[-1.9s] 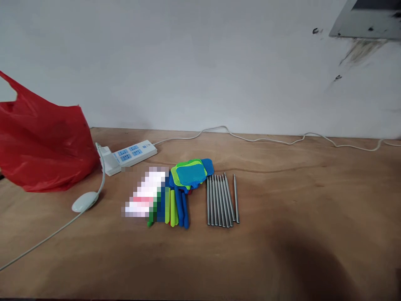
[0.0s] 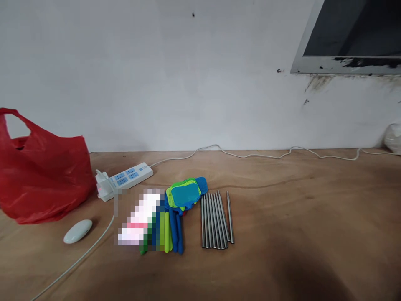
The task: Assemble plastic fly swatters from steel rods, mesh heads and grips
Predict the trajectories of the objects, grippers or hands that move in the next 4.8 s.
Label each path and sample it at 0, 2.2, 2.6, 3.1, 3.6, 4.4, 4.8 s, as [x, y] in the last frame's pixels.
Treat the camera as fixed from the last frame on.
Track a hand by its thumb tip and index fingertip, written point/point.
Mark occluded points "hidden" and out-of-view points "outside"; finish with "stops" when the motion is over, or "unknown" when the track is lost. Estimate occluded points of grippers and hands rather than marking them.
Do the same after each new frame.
steel rod: hidden hidden hidden hidden [311, 213] [239, 203] [235, 198]
blue plastic grip: [174, 231] [174, 231] [174, 231] [174, 231] [174, 231] [195, 220] [202, 213]

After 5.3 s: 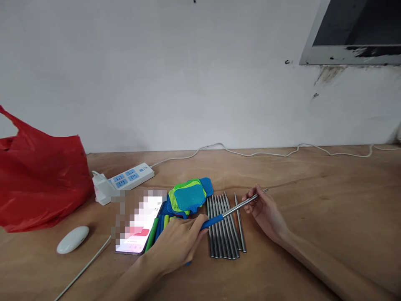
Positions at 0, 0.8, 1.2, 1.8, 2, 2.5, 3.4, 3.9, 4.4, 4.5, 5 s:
steel rod: [243, 204] [240, 212] [264, 188] [242, 206] [242, 206] [246, 202] [232, 225] stops
blue plastic grip: [206, 224] [209, 227] [269, 222] [266, 232] [266, 233] [265, 232] [271, 244] stops
left hand: [203, 229]/[206, 228] [208, 232]/[210, 230] [189, 208]/[192, 199] [190, 211]/[191, 207] [193, 209]/[190, 199] [195, 215]/[187, 205] [199, 213]/[189, 198] [200, 213]/[188, 195] [193, 203]/[183, 179] stops
right hand: [256, 185]/[251, 196] [242, 206]/[230, 214] [262, 183]/[257, 194] [234, 209]/[236, 210] [234, 207]/[234, 210] [237, 196]/[234, 203] [232, 223]/[226, 223] [230, 225]/[226, 222] [233, 222]/[229, 221] [234, 224]/[228, 222] [232, 225]/[226, 224]

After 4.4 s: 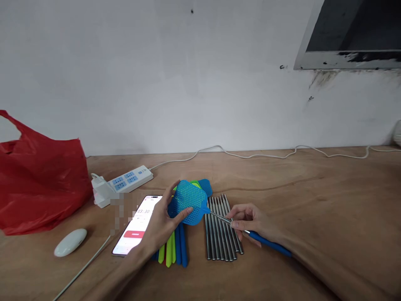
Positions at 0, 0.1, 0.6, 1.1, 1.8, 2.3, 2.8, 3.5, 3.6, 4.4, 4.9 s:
steel rod: [230, 222] [230, 223] [229, 225] [227, 226] [229, 227] [231, 230] [235, 232] [229, 207] [229, 208] [216, 208] [215, 210]
blue plastic grip: [270, 244] [271, 245] [270, 247] [268, 249] [269, 250] [271, 254] [275, 257] [202, 224] [199, 223] [188, 223] [187, 224]
blue mesh swatter head: [190, 202] [190, 203] [191, 203] [189, 205] [190, 203] [192, 206] [195, 207] [264, 185] [268, 189] [250, 191] [249, 193]
left hand: [190, 205]/[181, 182] [190, 206]/[182, 182] [190, 207]/[181, 181] [190, 208]/[182, 183] [191, 207]/[182, 182] [194, 210]/[184, 184] [194, 211]/[186, 184] [198, 212]/[200, 222] [202, 219]/[205, 222] [199, 221]/[199, 220] [199, 221]/[200, 219]
right hand: [230, 224]/[226, 222] [231, 225]/[226, 224] [229, 227]/[223, 225] [226, 228]/[222, 226] [228, 225]/[219, 226] [227, 228]/[221, 229] [227, 228]/[221, 228] [239, 196]/[233, 202] [240, 196]/[232, 205] [242, 193]/[241, 209] [241, 196]/[235, 209]

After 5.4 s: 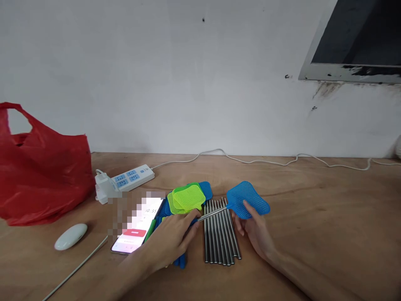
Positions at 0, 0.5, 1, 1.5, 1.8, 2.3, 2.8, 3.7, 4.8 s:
steel rod: [212, 214] [207, 224] [214, 244] [210, 244] [210, 248] [212, 255] [211, 240] [205, 245] [225, 222]
blue plastic grip: [184, 226] [177, 230] [181, 249] [164, 250] [166, 253] [160, 251] [154, 249] [171, 250] [203, 241]
blue mesh swatter head: [247, 201] [240, 214] [268, 225] [270, 220] [269, 225] [280, 235] [278, 221] [252, 234] [254, 191]
left hand: [198, 224]/[200, 221] [195, 229]/[190, 233] [202, 247]/[193, 259] [182, 253]/[174, 267] [184, 251]/[176, 265] [189, 257]/[178, 272] [171, 249]/[164, 260] [194, 250]/[184, 258] [205, 241]/[201, 255]
right hand: [244, 199]/[238, 207] [234, 212]/[229, 200] [227, 238]/[234, 246] [243, 236]/[243, 250] [236, 240]/[236, 249] [239, 249]/[239, 259] [271, 210]/[267, 193] [245, 221]/[251, 222] [238, 207]/[230, 211]

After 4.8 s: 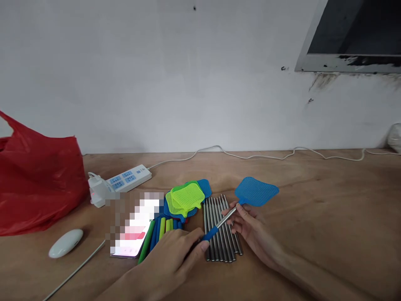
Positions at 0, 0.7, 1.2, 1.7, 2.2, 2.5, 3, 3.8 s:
steel rod: [225, 220] [257, 221] [263, 226] stops
blue plastic grip: [204, 241] [279, 260] [273, 264] stops
blue mesh swatter head: [256, 191] [238, 190] [253, 192] stops
steel rod: [234, 227] [234, 227] [234, 227] [234, 227] [233, 227] [236, 222] [238, 216] [249, 200]
lime green plastic grip: [168, 240] [168, 240] [168, 240] [169, 252] [169, 254] [171, 254] [179, 256] [188, 233]
left hand: [205, 240]/[202, 254] [181, 210]/[179, 216] [176, 213]/[169, 218] [178, 215]/[169, 220] [181, 216]/[169, 224] [184, 223]/[171, 236] [186, 237]/[176, 244] [199, 234]/[203, 234]
right hand: [237, 204]/[230, 208] [249, 204]/[249, 204] [243, 209]/[243, 210] [235, 220]/[237, 222] [238, 226]/[240, 225] [239, 223]/[243, 224] [239, 216]/[247, 223] [252, 192]/[247, 203]

